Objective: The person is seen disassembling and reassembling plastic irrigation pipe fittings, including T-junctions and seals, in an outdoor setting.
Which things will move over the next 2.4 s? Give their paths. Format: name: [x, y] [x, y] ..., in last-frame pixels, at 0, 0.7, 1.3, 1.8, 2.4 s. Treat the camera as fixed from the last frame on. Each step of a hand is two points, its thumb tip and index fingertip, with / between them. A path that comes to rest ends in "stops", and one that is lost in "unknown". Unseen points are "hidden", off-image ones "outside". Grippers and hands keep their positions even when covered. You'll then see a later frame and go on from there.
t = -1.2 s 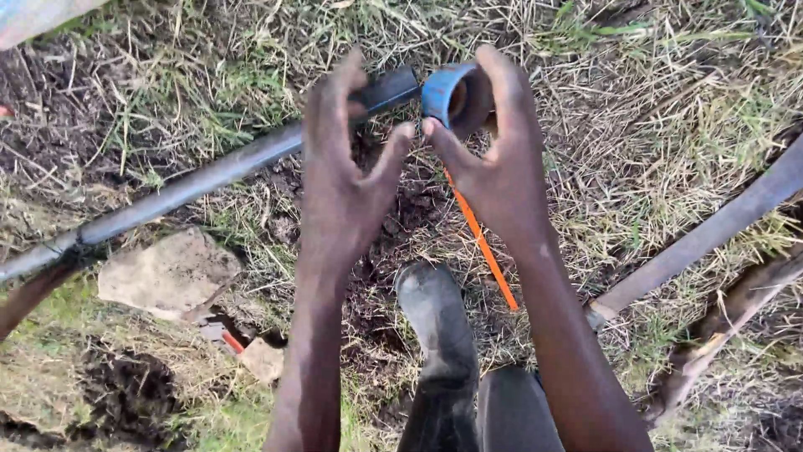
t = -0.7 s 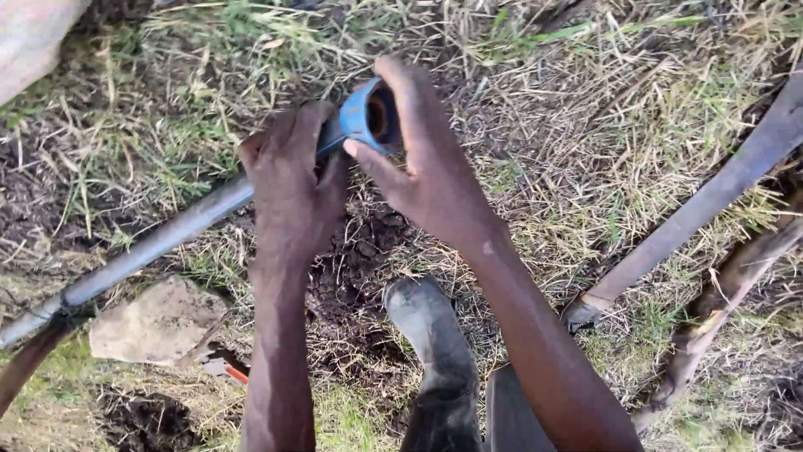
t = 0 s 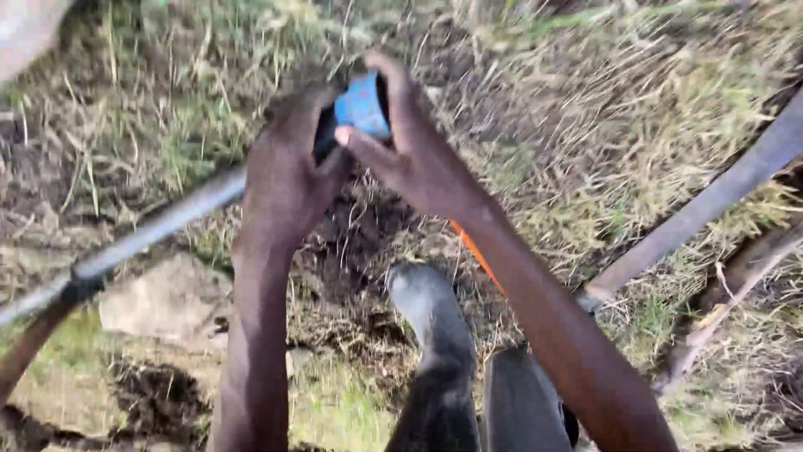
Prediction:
blue compression nut: [361, 108] [358, 107] [318, 134] [297, 143] [302, 140]
orange grip ring: hidden hidden [442, 95] [435, 100] [366, 99]
left hand: [344, 139]/[339, 96] [345, 148]/[331, 87] [355, 165]/[312, 100] [338, 167]/[291, 110] [363, 146]/[316, 106]
right hand: [340, 137]/[364, 60] [382, 112]/[359, 58] [396, 151]/[410, 148] [435, 92]/[440, 89] [375, 94]/[365, 75]

